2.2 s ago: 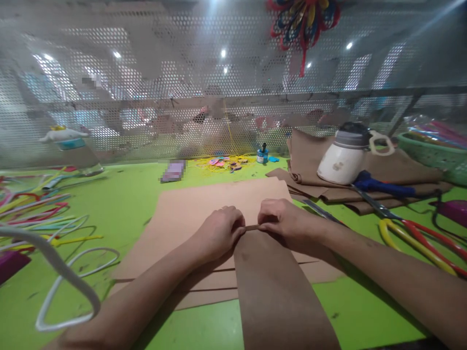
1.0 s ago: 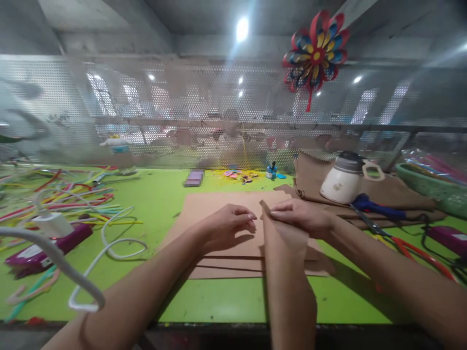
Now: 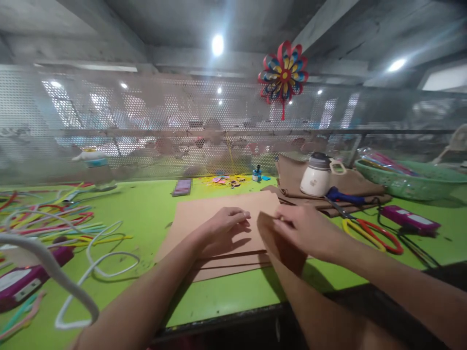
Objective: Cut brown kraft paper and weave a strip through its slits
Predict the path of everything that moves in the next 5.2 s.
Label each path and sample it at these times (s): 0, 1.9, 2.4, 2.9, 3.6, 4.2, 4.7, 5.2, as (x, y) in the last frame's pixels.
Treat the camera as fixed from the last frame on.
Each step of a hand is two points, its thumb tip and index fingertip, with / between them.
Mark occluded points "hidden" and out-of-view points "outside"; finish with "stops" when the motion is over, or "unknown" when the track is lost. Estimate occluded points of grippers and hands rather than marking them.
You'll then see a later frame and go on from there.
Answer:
long brown kraft paper strip: (296, 282) (316, 305) (293, 277) (281, 274) (276, 271) (275, 275) (278, 275) (278, 272)
left hand: (251, 226)/(252, 224) (253, 216)/(250, 218) (252, 212)/(249, 215) (252, 222)/(252, 226) (251, 228)/(251, 232) (256, 231)/(252, 234) (250, 232)/(251, 235) (247, 232)/(249, 236)

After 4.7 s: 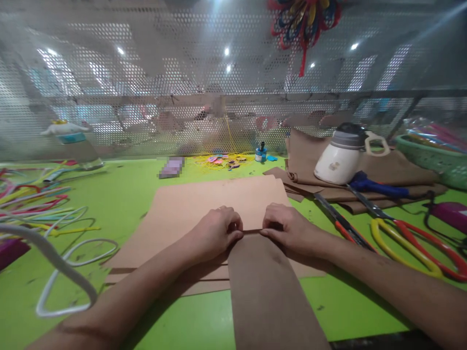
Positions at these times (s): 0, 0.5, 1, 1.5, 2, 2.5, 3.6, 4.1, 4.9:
long brown kraft paper strip: (269, 294) (269, 292) (270, 292) (269, 289) (269, 289) (267, 289) (266, 284) (264, 277) (259, 278)
left hand: (239, 232)/(240, 235) (234, 232)/(236, 238) (235, 236)/(235, 245) (240, 240)/(236, 250) (241, 245)/(235, 255) (248, 231)/(237, 238) (251, 235)/(246, 246) (250, 238)/(251, 249) (249, 239)/(233, 249)
right hand: (261, 231)/(266, 234) (268, 228)/(271, 234) (273, 230)/(278, 239) (276, 239)/(279, 247) (277, 243)/(280, 248) (277, 248)/(276, 252) (259, 236)/(261, 243) (254, 236)/(260, 250) (263, 232)/(270, 246)

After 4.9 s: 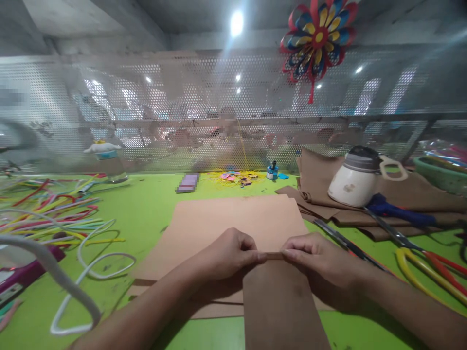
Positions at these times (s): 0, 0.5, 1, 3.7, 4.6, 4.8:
long brown kraft paper strip: (280, 303) (287, 317) (296, 318) outside (295, 317) (293, 316)
left hand: (269, 260)/(252, 269) (263, 263)/(253, 274) (270, 259)/(263, 272) (263, 274)/(257, 270) (258, 256)/(259, 259) (260, 255)/(259, 260)
right hand: (283, 253)/(290, 269) (289, 249)/(293, 263) (293, 267)/(275, 250) outside (284, 253)/(281, 257) (283, 254)/(284, 259)

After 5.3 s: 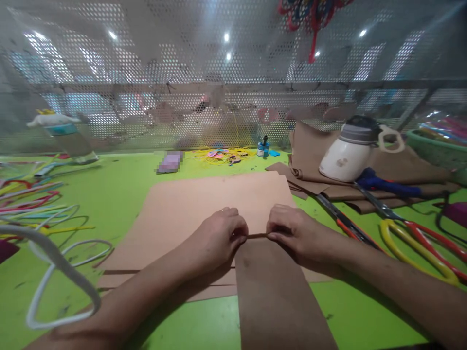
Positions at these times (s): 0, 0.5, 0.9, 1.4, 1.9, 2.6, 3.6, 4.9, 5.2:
long brown kraft paper strip: (277, 294) (279, 295) (280, 298) (280, 300) (283, 303) (285, 303) (273, 305) (273, 295) (272, 291)
left hand: (242, 235)/(246, 242) (243, 243)/(241, 243) (240, 237)/(239, 244) (244, 240)/(241, 249) (245, 256)/(245, 260) (252, 241)/(243, 242) (253, 246)/(248, 255) (249, 240)/(245, 251) (246, 234)/(237, 251)
right hand: (270, 234)/(272, 238) (273, 233)/(276, 240) (275, 233)/(278, 241) (286, 240)/(288, 250) (287, 244)/(288, 254) (288, 246)/(282, 250) (256, 244)/(255, 251) (272, 232)/(286, 233) (274, 225)/(284, 229)

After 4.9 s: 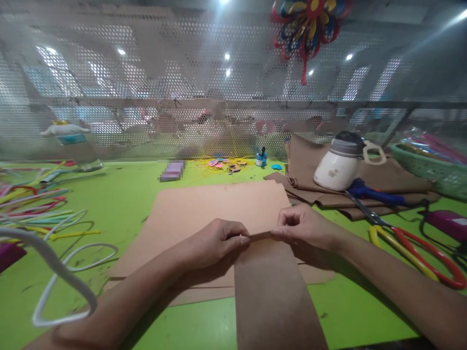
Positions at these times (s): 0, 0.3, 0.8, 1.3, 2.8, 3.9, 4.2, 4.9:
long brown kraft paper strip: (273, 294) (272, 291) (274, 296) (273, 298) (260, 344) (280, 305) (281, 307) (282, 309)
left hand: (251, 243)/(247, 254) (247, 237)/(239, 253) (247, 234)/(239, 246) (246, 237)/(236, 245) (258, 249)/(251, 256) (246, 238)/(250, 243) (243, 240)/(247, 247) (248, 248)/(246, 256)
right hand: (272, 235)/(285, 237) (273, 229)/(283, 233) (279, 228)/(287, 232) (280, 231)/(289, 233) (259, 245)/(266, 242) (269, 237)/(268, 244) (273, 236)/(274, 245) (281, 246)/(284, 251)

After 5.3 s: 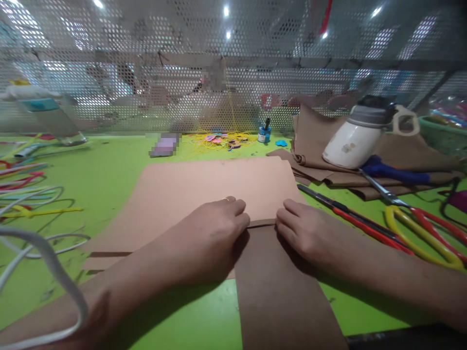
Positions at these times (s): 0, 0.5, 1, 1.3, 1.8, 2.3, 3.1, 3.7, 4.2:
long brown kraft paper strip: (282, 288) (275, 292) (274, 294) (275, 297) (286, 302) (293, 304) (289, 304) (293, 295) (310, 316)
left hand: (241, 233)/(239, 241) (252, 217)/(245, 236) (261, 224)/(255, 237) (261, 226)/(258, 238) (256, 231)/(254, 243) (262, 234)/(251, 250) (268, 232)/(252, 244) (252, 215)/(242, 227) (263, 237)/(262, 241)
right hand: (280, 231)/(285, 236) (283, 228)/(284, 236) (278, 208)/(280, 225) (270, 223)/(287, 236) (267, 228)/(271, 237) (271, 225)/(272, 236) (271, 226)/(280, 237) (286, 208)/(298, 215) (289, 255)/(259, 226)

